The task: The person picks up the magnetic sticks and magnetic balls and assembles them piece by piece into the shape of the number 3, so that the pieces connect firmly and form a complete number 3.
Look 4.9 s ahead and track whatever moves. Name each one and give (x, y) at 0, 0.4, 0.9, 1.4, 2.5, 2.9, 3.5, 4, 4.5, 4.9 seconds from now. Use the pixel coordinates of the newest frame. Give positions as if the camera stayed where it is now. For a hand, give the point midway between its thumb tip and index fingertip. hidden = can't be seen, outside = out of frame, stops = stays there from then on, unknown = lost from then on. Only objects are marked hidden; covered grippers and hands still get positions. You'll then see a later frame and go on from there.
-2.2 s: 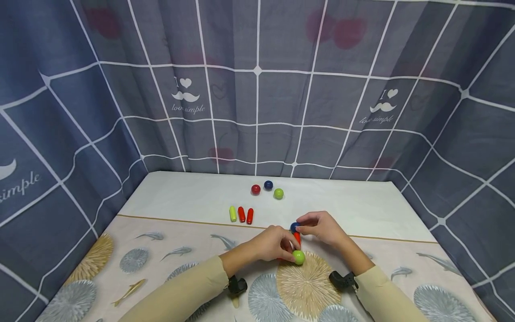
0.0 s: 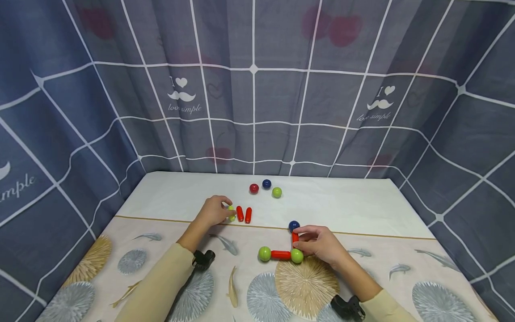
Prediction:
yellow-green magnetic stick: (232, 213) (231, 213) (231, 214) (230, 213) (265, 213) (277, 212) (288, 206) (294, 210) stops
left hand: (231, 210) (231, 211) (230, 212) (229, 211) (264, 211) (276, 210) (288, 206) (294, 210) stops

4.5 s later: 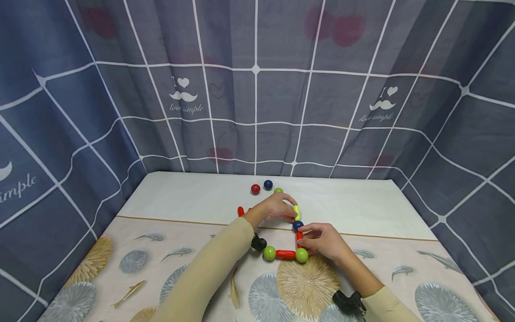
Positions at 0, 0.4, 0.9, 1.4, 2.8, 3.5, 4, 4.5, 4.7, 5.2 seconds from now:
red magnetic ball: (255, 189) (255, 189) (255, 189) (255, 189) (256, 189) (257, 191) (267, 193) (284, 200) (285, 202) (290, 203)
left hand: (296, 213) (298, 214) (292, 213) (276, 201) (253, 188) (257, 192) (267, 194) (282, 201) (284, 203) (289, 204)
right hand: (296, 240) (297, 239) (297, 238) (299, 229) (294, 228) stops

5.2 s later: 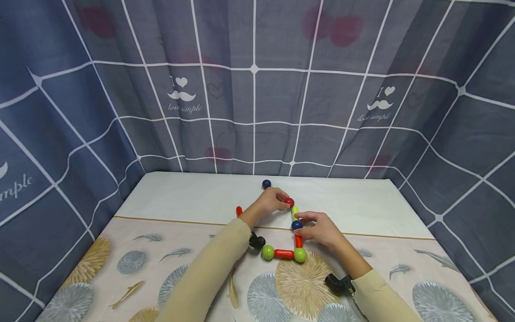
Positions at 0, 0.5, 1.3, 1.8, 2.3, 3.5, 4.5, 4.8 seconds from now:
left hand: (288, 203) (289, 202) (290, 203) (289, 203) (278, 203) (236, 209) (236, 217) (236, 218)

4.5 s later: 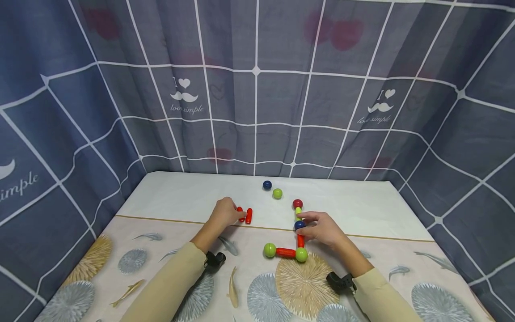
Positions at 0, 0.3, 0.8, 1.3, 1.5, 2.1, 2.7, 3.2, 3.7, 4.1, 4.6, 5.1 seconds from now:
red magnetic stick: (241, 214) (240, 214) (240, 213) (241, 211) (241, 209) (255, 204) (272, 204) (279, 205) (283, 205) stops
left hand: (237, 217) (237, 218) (236, 218) (237, 215) (239, 212) (253, 207) (271, 208) (279, 208) (283, 207) stops

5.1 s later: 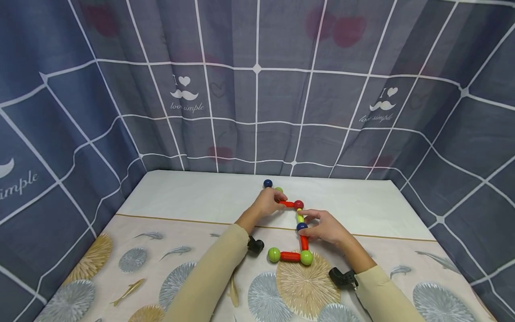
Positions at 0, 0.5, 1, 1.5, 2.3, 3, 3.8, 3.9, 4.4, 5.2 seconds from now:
green magnetic ball: (278, 190) (278, 190) (278, 190) (278, 190) (278, 192) (276, 193) (273, 202) stops
left hand: (285, 205) (284, 205) (284, 205) (282, 198) (278, 191) (276, 194) (272, 202) (272, 203) (271, 207) (249, 215)

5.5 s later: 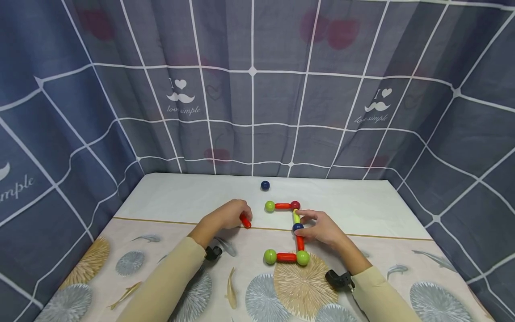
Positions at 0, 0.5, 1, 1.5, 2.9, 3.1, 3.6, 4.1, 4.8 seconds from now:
red magnetic stick: (245, 222) (248, 224) (259, 222) (272, 222) (283, 225) stops
left hand: (242, 224) (245, 227) (258, 227) (270, 227) (278, 225) (275, 211) (265, 186) (264, 184) (264, 188)

